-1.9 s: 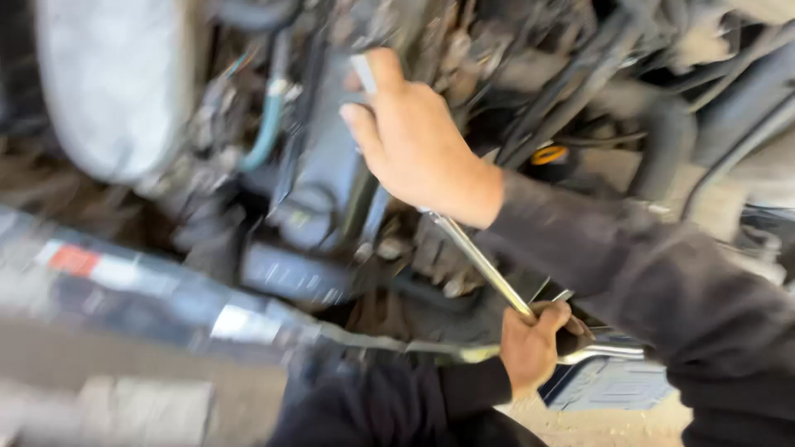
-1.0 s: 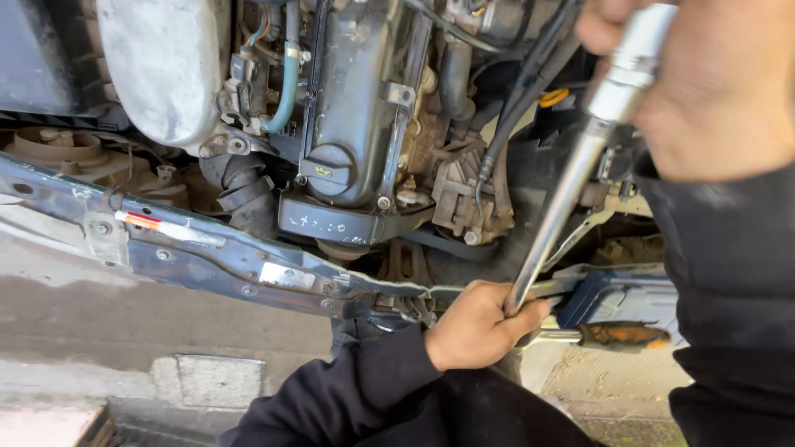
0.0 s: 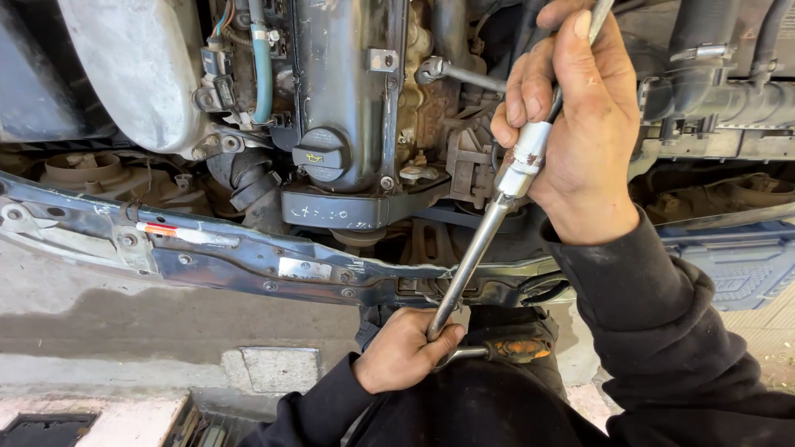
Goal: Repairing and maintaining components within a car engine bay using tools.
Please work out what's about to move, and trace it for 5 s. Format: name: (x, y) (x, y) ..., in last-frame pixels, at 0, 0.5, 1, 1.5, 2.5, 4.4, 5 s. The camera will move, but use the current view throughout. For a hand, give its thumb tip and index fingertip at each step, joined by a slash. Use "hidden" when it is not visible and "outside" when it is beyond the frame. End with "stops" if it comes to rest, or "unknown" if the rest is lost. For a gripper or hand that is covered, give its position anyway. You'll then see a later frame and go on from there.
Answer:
ratchet with orange-black grip and long extension bar: (456, 291) (455, 295) (478, 294) (491, 294) (416, 248) (194, 111) outside
T-handle swivel spark plug wrench: (499, 86) (483, 87) (507, 89) (519, 84) (499, 47) hidden (464, 62)
chrome socket: (523, 161) (513, 158) (543, 147) (553, 135) (511, 86) (434, 96) (434, 76)
left hand: (461, 331)/(442, 348) (459, 340)/(440, 364) (482, 345)/(460, 366) (506, 347)/(481, 375) (425, 312)/(404, 317) (139, 142)/(116, 151) (116, 87)/(105, 96)
right hand: (586, 29)/(546, 44) (569, 28)/(530, 45) (600, 33)/(564, 49) (611, 29)/(575, 38) (578, 6)/(555, 10) (499, 42)/(489, 60) (519, 26)/(492, 40)

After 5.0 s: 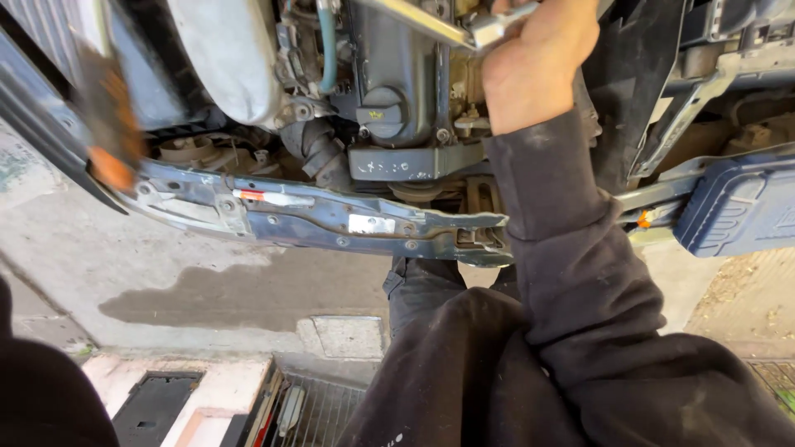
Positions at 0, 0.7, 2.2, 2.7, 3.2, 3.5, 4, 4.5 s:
ratchet with orange-black grip and long extension bar: (106, 87) (358, 131) (401, 180) (454, 204) (281, 138) (222, 94) (355, 221) (444, 234)
T-handle swivel spark plug wrench: (519, 11) hidden hidden hidden hidden hidden outside outside
chrome socket: (488, 30) (508, 18) hidden hidden (448, 46) (445, 21) (487, 69) (464, 92)
left hand: (225, 70)/(214, 80) (318, 183)/(321, 163) (382, 235)/(388, 218) (452, 257)/(452, 264) (245, 184)/(254, 181) (200, 167)/(204, 179) (367, 275)/(374, 266) (468, 278)/(473, 272)

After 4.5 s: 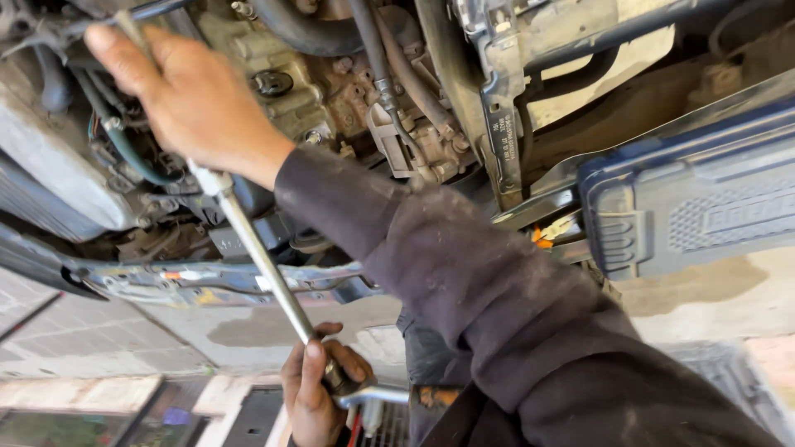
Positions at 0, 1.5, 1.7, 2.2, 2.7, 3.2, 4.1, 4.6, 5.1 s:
ratchet with orange-black grip and long extension bar: (286, 298) (386, 248) (413, 246) (485, 217) (374, 298) (261, 381) (280, 396) (280, 425) outside
T-handle swivel spark plug wrench: (137, 37) (183, 137) (181, 144) (170, 154) (172, 144) (127, 290) hidden hidden hidden
chrome socket: (210, 176) (220, 161) (216, 172) (203, 179) (197, 170) (189, 376) hidden hidden hidden
left hand: (310, 342)/(338, 326) (404, 308)/(412, 329) (430, 307)/(440, 311) (511, 281)/(520, 281) unknown
right hand: (105, 39)/(130, 84) (131, 79)/(170, 103) (134, 93)/(173, 114) (127, 115)/(165, 136) (93, 97)/(150, 120) (8, 339)/(100, 344) unknown

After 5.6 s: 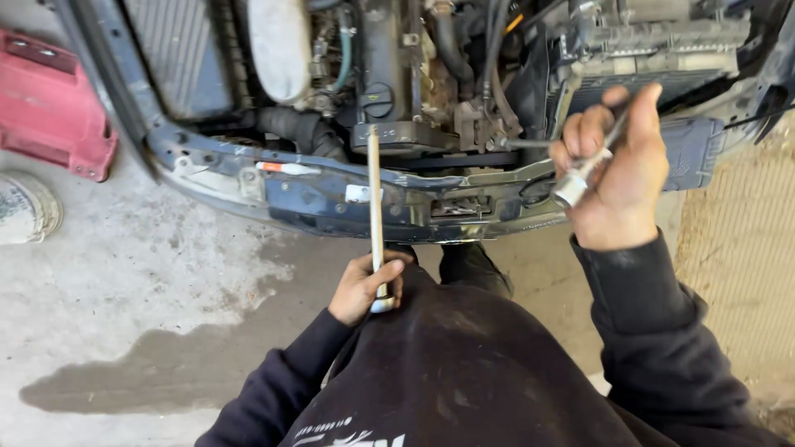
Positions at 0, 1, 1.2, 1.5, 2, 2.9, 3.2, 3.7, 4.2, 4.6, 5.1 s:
ratchet with orange-black grip and long extension bar: (376, 230) (376, 193) (373, 190) (375, 185) (381, 185) (377, 173) (398, 124) (478, 13) (473, 17) (491, 15) (468, 6)
T-handle swivel spark plug wrench: (543, 144) (482, 75) (485, 75) (488, 78) (505, 94) (465, 76) (464, 72) (508, 66) (522, 43) (506, 56) (491, 50)
chrome socket: (580, 179) (504, 86) (513, 85) (522, 83) (544, 99) (490, 78) (487, 71) (490, 53) (491, 41) (496, 44) (477, 50)
left hand: (399, 264)/(409, 262) (404, 220)/(410, 232) (402, 216)/(408, 228) (403, 211)/(409, 226) (405, 207)/(412, 223) (402, 199)/(408, 216) (424, 154)/(427, 170) (487, 33)/(471, 39) (481, 37)/(472, 30) (495, 31)/(484, 23) (473, 33)/(457, 37)
right hand: (659, 91)/(610, 109) (539, 44)/(520, 45) (544, 45)/(527, 42) (542, 56)/(528, 47) (559, 82)/(549, 71) (533, 66)/(516, 61) (534, 66)/(519, 61) (526, 58)/(514, 49) (515, 51)/(531, 34) (486, 63)/(502, 37) (473, 70)/(478, 39)

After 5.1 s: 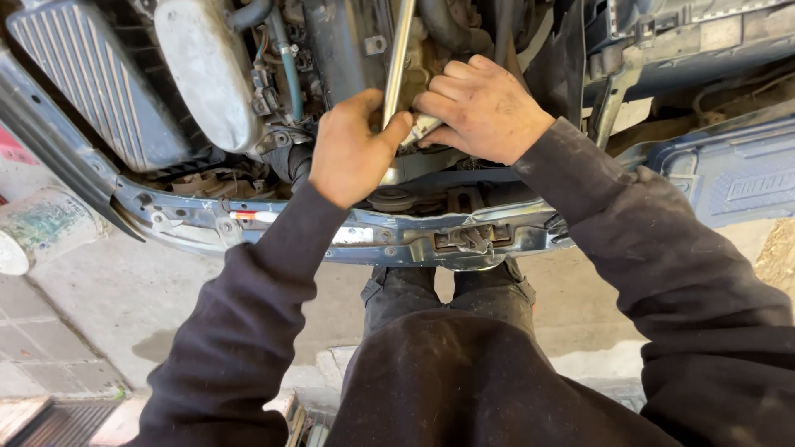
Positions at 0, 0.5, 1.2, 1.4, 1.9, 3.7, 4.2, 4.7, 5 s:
ratchet with orange-black grip and long extension bar: (395, 75) (294, 240) (298, 237) (277, 229) (314, 245) (479, 329) (407, 332) (299, 336) (202, 340)
T-handle swivel spark plug wrench: (447, 115) (441, 115) (391, 124) (390, 127) (382, 126) (405, 113) (374, 86) (343, 141) (321, 152)
chrome socket: (422, 127) (411, 127) (412, 133) (410, 139) (398, 135) (431, 161) (407, 170) (384, 179) (355, 182)
left hand: (404, 119)/(390, 116) (287, 286)/(288, 243) (273, 274)/(289, 247) (255, 260)/(275, 232) (297, 289)/(314, 256) (460, 398)/(464, 396) unknown
right hand: (426, 145)/(425, 105) (418, 151)/(406, 109) (419, 157)/(400, 113) (420, 160)/(395, 114) (402, 162)/(393, 114) (422, 193)/(447, 127) (391, 215)/(390, 152) (395, 201)/(380, 156) (353, 194)/(347, 158)

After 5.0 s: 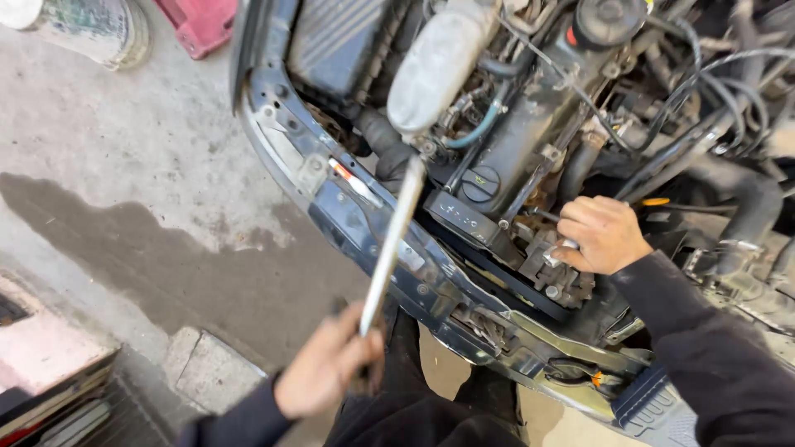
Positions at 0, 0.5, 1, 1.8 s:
ratchet with orange-black grip and long extension bar: (384, 271) (302, 56) (309, 66) (312, 102)
T-handle swivel spark plug wrench: (553, 219) (535, 223) (542, 222) (544, 209)
chrome socket: (559, 253) (536, 263) (539, 255) (428, 252)
left hand: (377, 328)/(378, 335) (318, 97)/(305, 99) (325, 106)/(306, 96) (420, 259)/(425, 240)
right hand: (549, 259)/(568, 236) (528, 248)/(547, 244) (530, 233)/(548, 235) (546, 204)/(557, 213)

